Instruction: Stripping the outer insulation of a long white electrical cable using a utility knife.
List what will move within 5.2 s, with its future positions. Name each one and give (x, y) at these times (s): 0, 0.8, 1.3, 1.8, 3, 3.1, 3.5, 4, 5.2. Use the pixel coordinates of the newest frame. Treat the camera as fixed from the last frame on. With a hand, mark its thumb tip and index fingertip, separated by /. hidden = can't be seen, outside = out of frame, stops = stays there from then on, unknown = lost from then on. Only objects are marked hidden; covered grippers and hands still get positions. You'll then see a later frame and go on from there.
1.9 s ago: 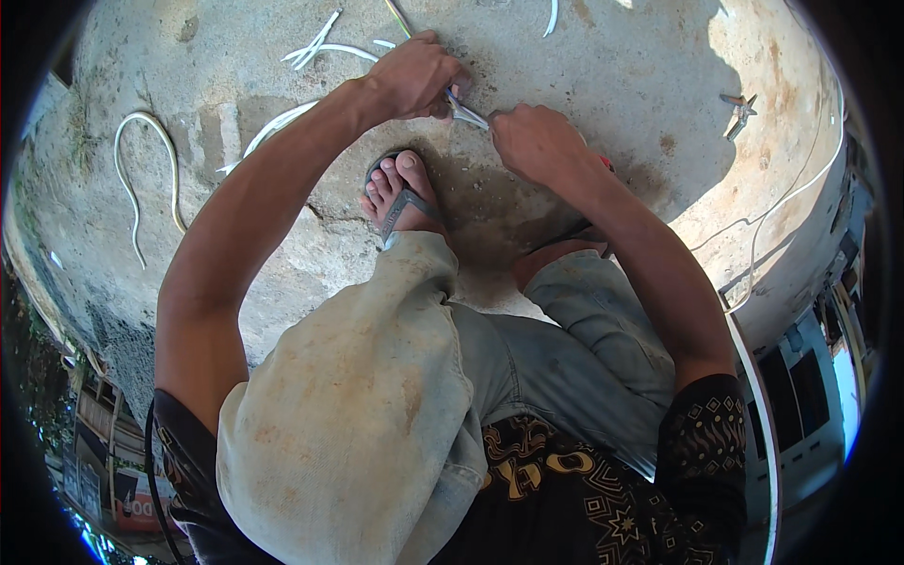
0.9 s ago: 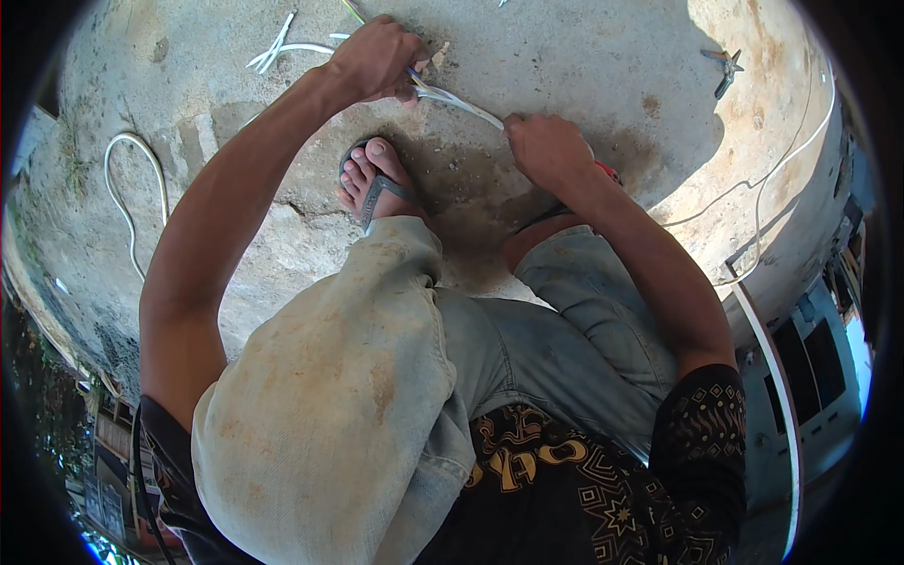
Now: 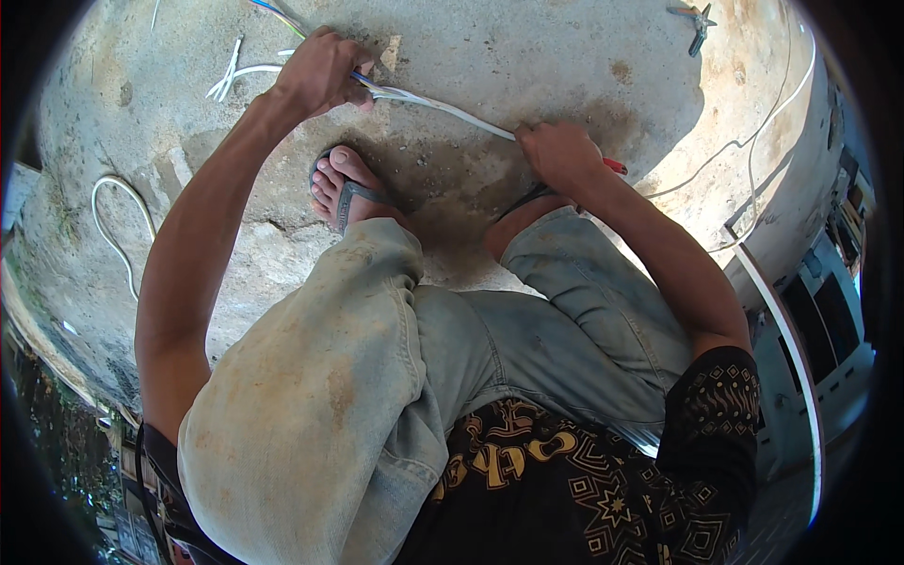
long white electrical cable: (424, 102) (391, 96) (412, 96) (483, 148) (437, 117) (431, 105) (465, 101) (442, 100) (331, 78)
red utility knife: (612, 165) (478, 50) (404, 68) (718, 124) outside outside (658, 10) outside (664, 217)
left hand: (360, 99)/(350, 72) (368, 105)/(341, 73) (406, 103)/(392, 88) (386, 165)/(369, 167) (416, 87)/(421, 84) (391, 73)/(403, 76) (426, 76)/(428, 82) (438, 89)/(421, 67) (315, 72)/(323, 50)
right hand: (533, 142)/(534, 140) (447, 60)/(459, 52) (297, 10)/(313, 27) (746, 70)/(738, 70) outside outside outside outside (656, 164)/(669, 161)

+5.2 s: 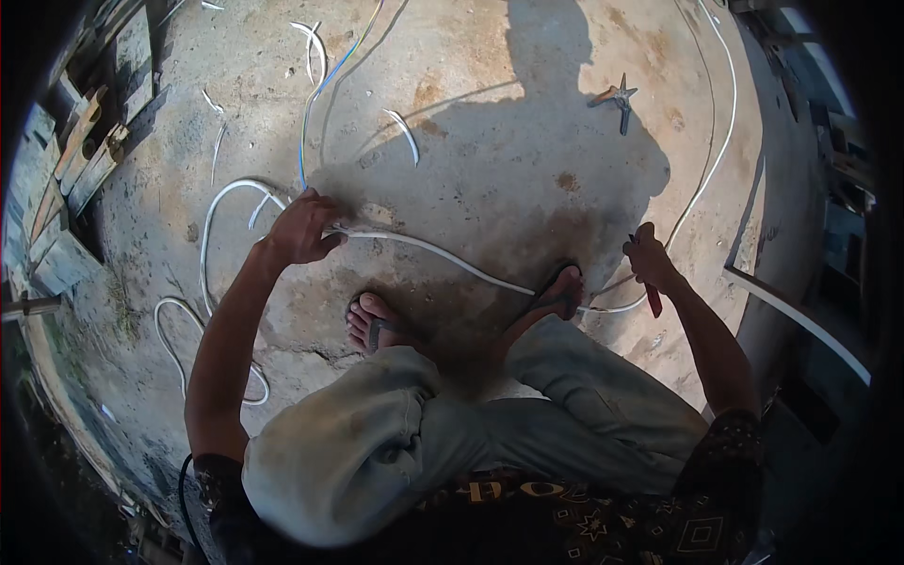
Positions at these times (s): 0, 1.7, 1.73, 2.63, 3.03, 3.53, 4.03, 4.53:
long white electrical cable: (360, 234) (381, 204) (382, 204) (395, 209) (402, 212) (405, 216) (419, 223) (418, 223)
left hand: (348, 230)/(353, 212) (363, 201)/(368, 188) (363, 201)/(369, 188) (364, 196)/(370, 184) (363, 196)/(372, 186) (355, 193)/(359, 182) (355, 203)/(358, 183) (353, 203)/(353, 184)
right hand: (631, 250)/(642, 242) (392, 207)/(407, 202) (394, 207)/(407, 203) (435, 222)/(446, 223) (452, 233)/(464, 234) (475, 255)/(484, 258) (501, 278)/(507, 279) (531, 287)/(532, 287)

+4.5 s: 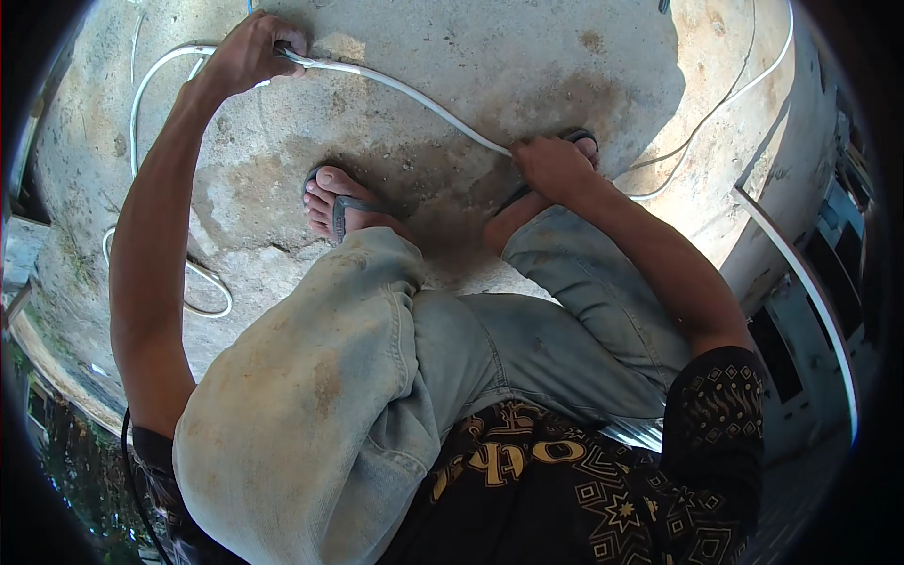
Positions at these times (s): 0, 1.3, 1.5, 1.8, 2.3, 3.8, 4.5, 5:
long white electrical cable: (381, 79) (407, 86) (451, 149) (447, 89) (376, 129) (334, 104) (320, 97) (334, 103)
red utility knife: hidden outside (726, 53) (706, 69) (618, 53) hidden hidden hidden
left hand: (293, 65)/(293, 43) (341, 99)/(334, 102) (285, 177)/(283, 180) (194, 132)/(196, 133) (326, 110)/(361, 71) (313, 100)/(312, 82) (315, 98)/(312, 78) (310, 91)/(308, 83)
right hand: (526, 157)/(527, 156) outside (750, 11)/(746, 11) (732, 32)/(728, 29) (600, 64)/(617, 67) (366, 101)/(382, 100) (356, 99)/(375, 95) (383, 109)/(398, 106)

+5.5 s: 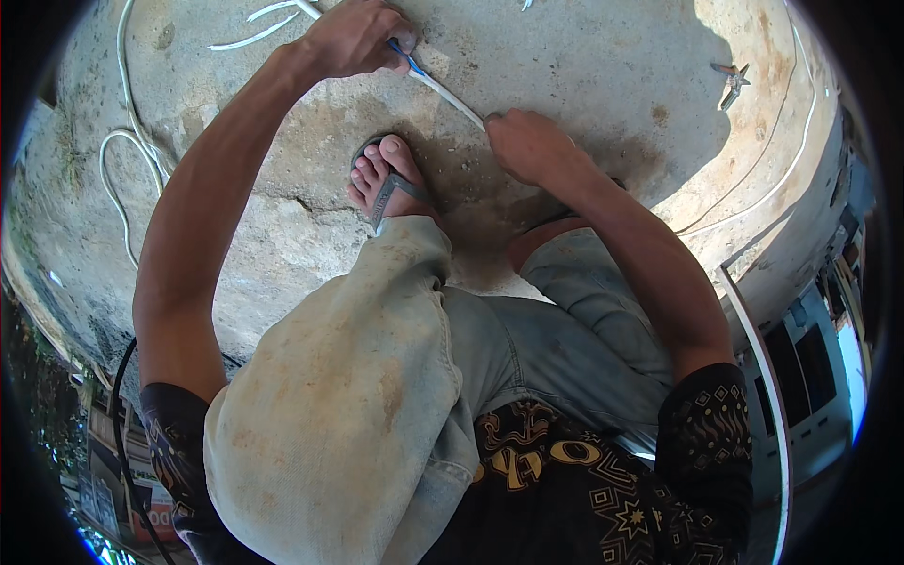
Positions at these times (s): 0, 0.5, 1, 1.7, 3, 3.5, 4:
long white electrical cable: (441, 90) (454, 101) (465, 112) (457, 98) (481, 125) (498, 123) (542, 84)
red utility knife: hidden hidden hidden (449, 51) (639, 26) (655, 25) (738, 84)
short strip of white insulation: hidden hidden hidden hidden (451, 60) (468, 1) (301, 27)
left hand: (396, 53)/(399, 46) (393, 53)/(399, 48) (410, 46)/(421, 34) (430, 77)/(415, 54) (478, 17)/(496, 24) (455, 6)/(470, 19) (258, 59)/(269, 74)
right hand: (499, 135)/(504, 135) (525, 162)/(529, 162) (561, 174)/(565, 165) outside outside unknown

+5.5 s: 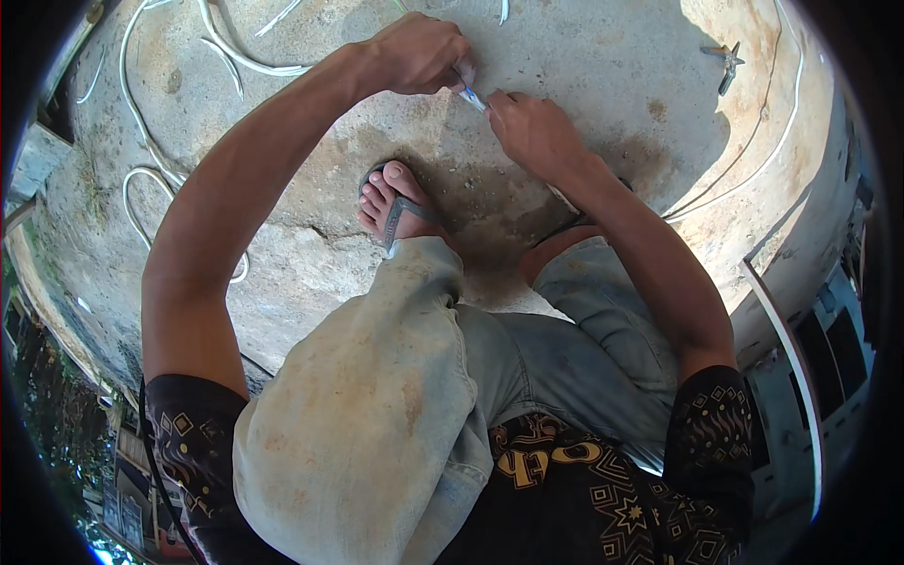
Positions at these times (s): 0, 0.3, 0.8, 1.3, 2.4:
long white electrical cable: (473, 99) (484, 89) (483, 86) (493, 100) (495, 116)
right hand: (490, 111)/(502, 109) (498, 99)/(514, 102) (504, 102)/(510, 105) (515, 121)/(526, 127) (542, 172)/(550, 180)

